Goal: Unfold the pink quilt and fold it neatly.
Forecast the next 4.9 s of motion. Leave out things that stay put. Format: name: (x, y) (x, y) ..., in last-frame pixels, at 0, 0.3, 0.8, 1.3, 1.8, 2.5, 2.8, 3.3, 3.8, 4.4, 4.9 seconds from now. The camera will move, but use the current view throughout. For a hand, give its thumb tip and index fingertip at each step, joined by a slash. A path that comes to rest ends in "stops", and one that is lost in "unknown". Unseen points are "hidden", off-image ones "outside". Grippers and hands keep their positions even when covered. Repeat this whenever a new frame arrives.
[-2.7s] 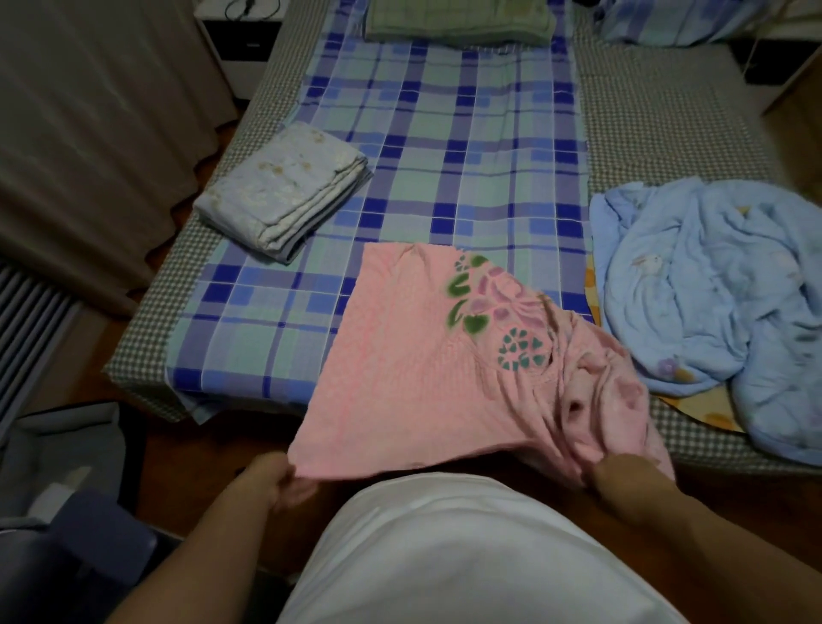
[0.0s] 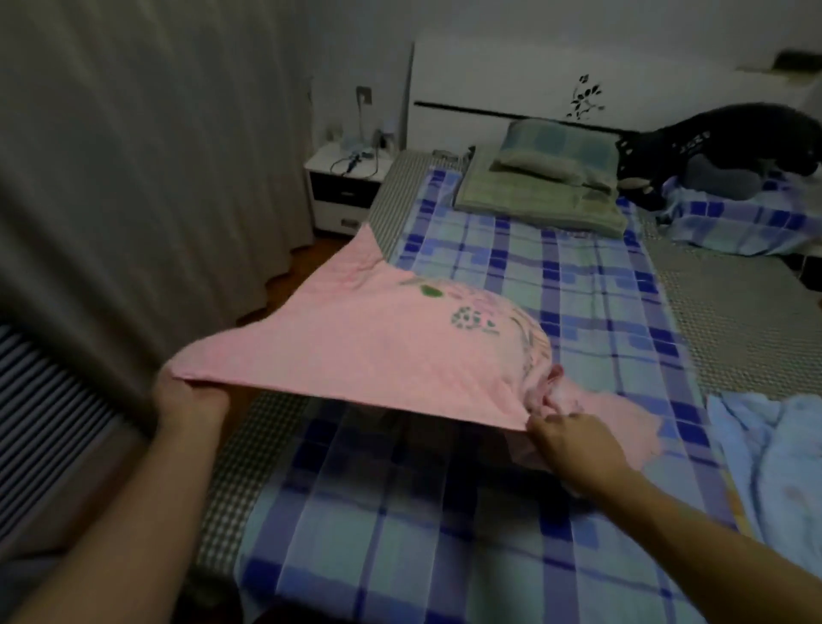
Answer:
pink floral quilt: (417, 350) (424, 430) (453, 439) (486, 449) (500, 425) (498, 440) (505, 442) (510, 442) (506, 442) (502, 434) (502, 443)
right hand: (542, 458)/(546, 441) (507, 548)/(498, 528) unknown

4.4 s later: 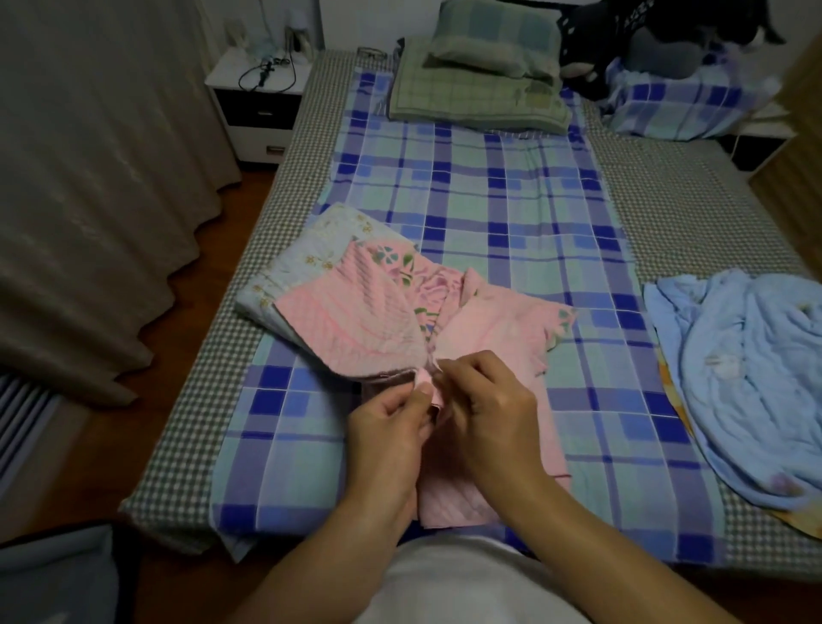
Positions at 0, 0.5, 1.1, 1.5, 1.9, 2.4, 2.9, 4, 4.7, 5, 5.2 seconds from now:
pink floral quilt: (437, 345) (439, 354) (441, 354) (437, 351) (438, 351) (437, 360) (436, 355) (438, 359) (450, 347) (514, 345) (726, 148)
left hand: (431, 388)/(443, 378) (456, 403)/(449, 401) (442, 397)/(444, 394) (446, 393)/(438, 386) (447, 397)/(428, 384) (412, 383)/(416, 389) (428, 393)/(433, 396) (427, 410)/(437, 417) (448, 381)/(458, 379) (518, 266)/(522, 230) outside
right hand: (445, 378)/(439, 362) (464, 395)/(456, 384) (457, 391)/(447, 389) (446, 378)/(440, 385) (445, 387)/(435, 389) (516, 344)/(509, 343) (450, 403)/(437, 391) (447, 404)/(440, 400) (470, 392)/(474, 390) (628, 181)/(640, 173) unknown

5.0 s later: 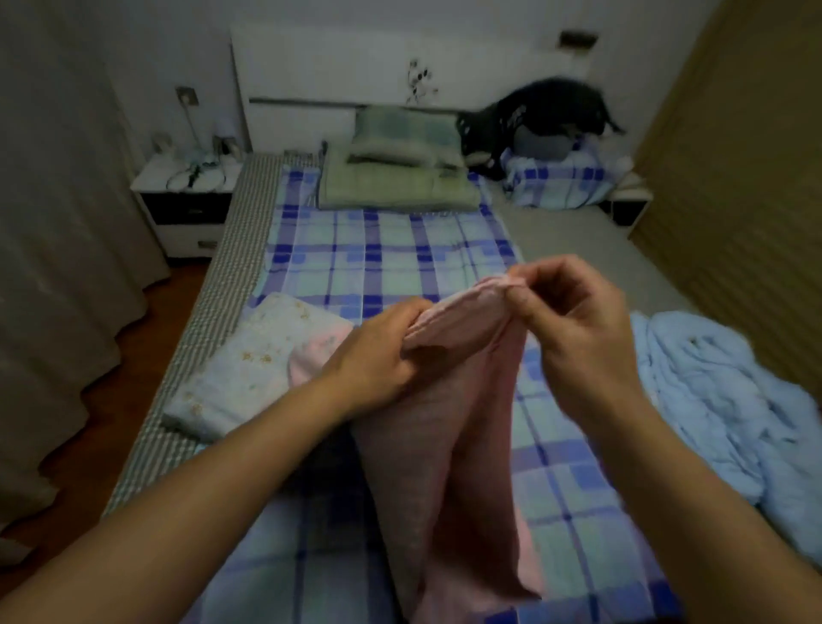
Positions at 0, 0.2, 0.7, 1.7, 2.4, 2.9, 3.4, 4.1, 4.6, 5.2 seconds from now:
pink floral quilt: (443, 431) (563, 261) (764, 250) (652, 328) (524, 322) (548, 329) (569, 376) (517, 468) (526, 469) (604, 443)
left hand: (439, 351)/(438, 318) (529, 136)/(532, 110) (767, 109)/(760, 117) (564, 370)/(656, 317) (502, 224)/(490, 253) (537, 167)/(538, 186) (521, 338)/(507, 318) (516, 353)/(522, 352) (531, 407)/(486, 375) (456, 502)/(473, 445)
right hand: (504, 285)/(509, 281) outside outside outside (632, 31)/(620, 29) outside (698, 9)/(690, 8) (565, 228)/(562, 235) (580, 317)/(572, 321) (748, 280)/(733, 278)

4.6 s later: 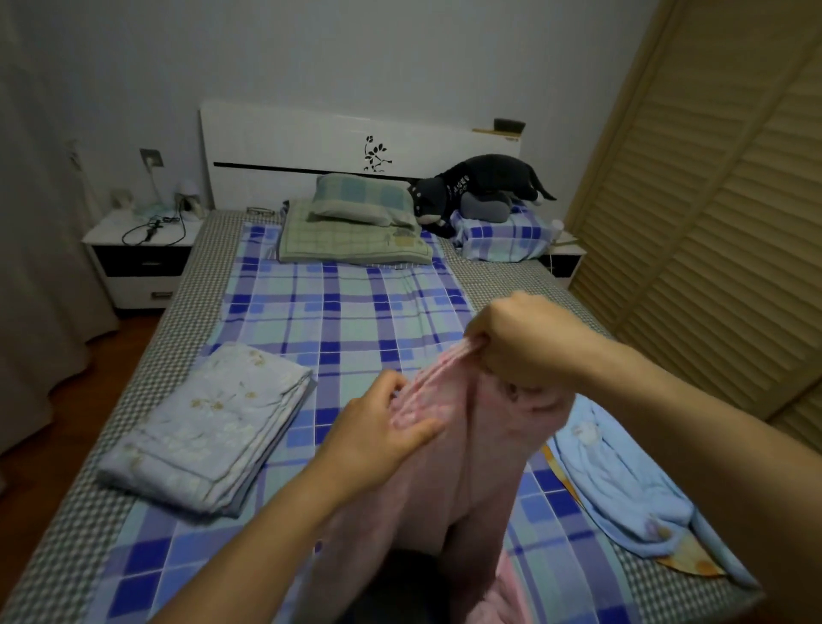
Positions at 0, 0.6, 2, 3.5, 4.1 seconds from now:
pink floral quilt: (443, 482) (520, 463) (560, 589) outside (500, 188)
left hand: (444, 426)/(410, 402) (393, 531)/(407, 473) outside outside outside
right hand: (483, 348)/(477, 353) (619, 318)/(611, 317) (684, 522)/(668, 500) outside (649, 55)/(664, 23)

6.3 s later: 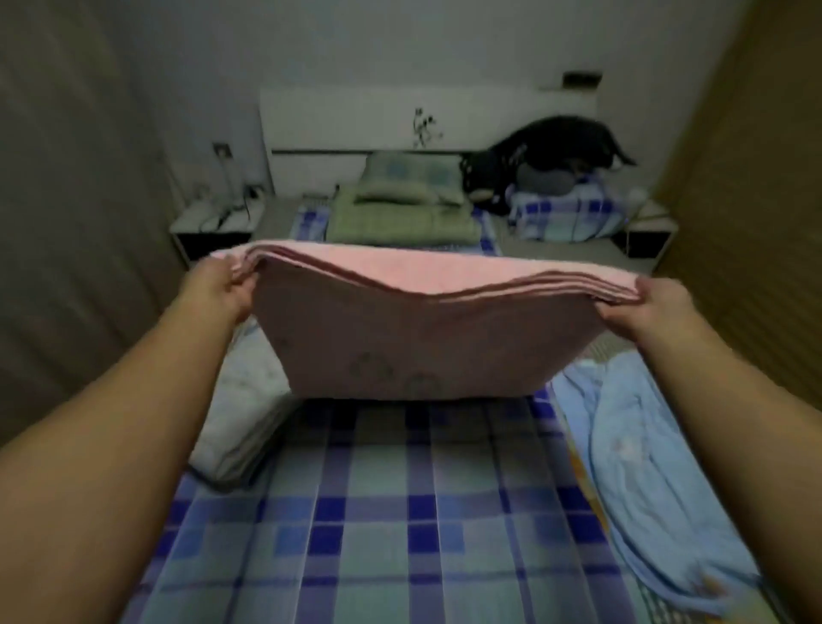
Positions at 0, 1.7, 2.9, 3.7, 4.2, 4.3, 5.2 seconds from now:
pink floral quilt: (424, 322) (455, 571) (448, 538) (454, 547) (448, 542) (450, 542) (465, 575)
left hand: (245, 262)/(261, 240) outside outside outside outside outside outside

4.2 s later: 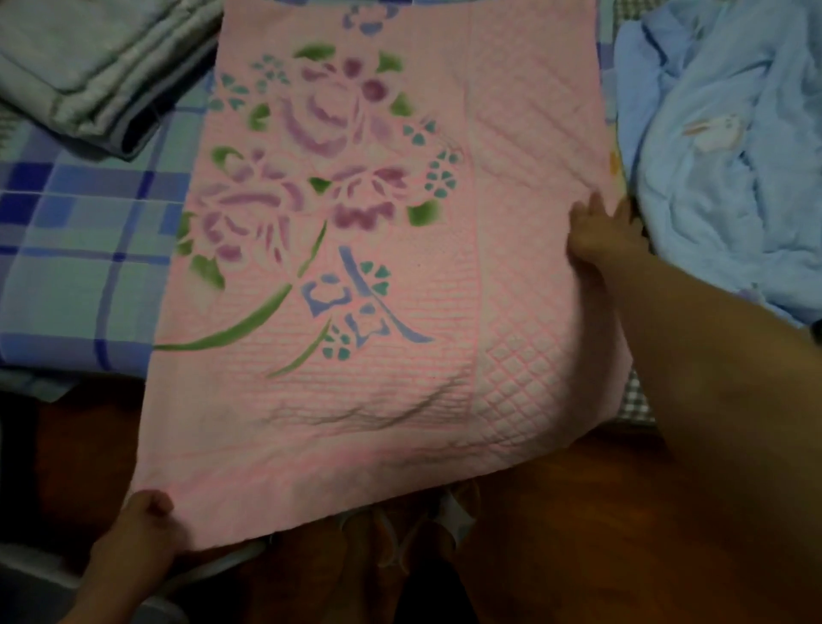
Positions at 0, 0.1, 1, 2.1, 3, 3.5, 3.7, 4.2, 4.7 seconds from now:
pink floral quilt: (392, 251) (394, 251) (386, 272) (383, 197) (420, 184) (377, 237) (377, 237) (387, 215) (395, 224)
left hand: (181, 539)/(169, 518) (198, 533)/(182, 517) outside outside (211, 200)/(197, 220) (262, 146)/(254, 119) (275, 139)/(260, 127) (262, 96)/(252, 101) (289, 107)/(292, 70)
right hand: (570, 213)/(593, 197) (578, 194)/(607, 174) (512, 475)/(489, 470) outside (544, 279)/(556, 301) (436, 128)/(440, 127) (453, 123)/(475, 114) (510, 90)/(529, 95) (506, 67)/(520, 72)

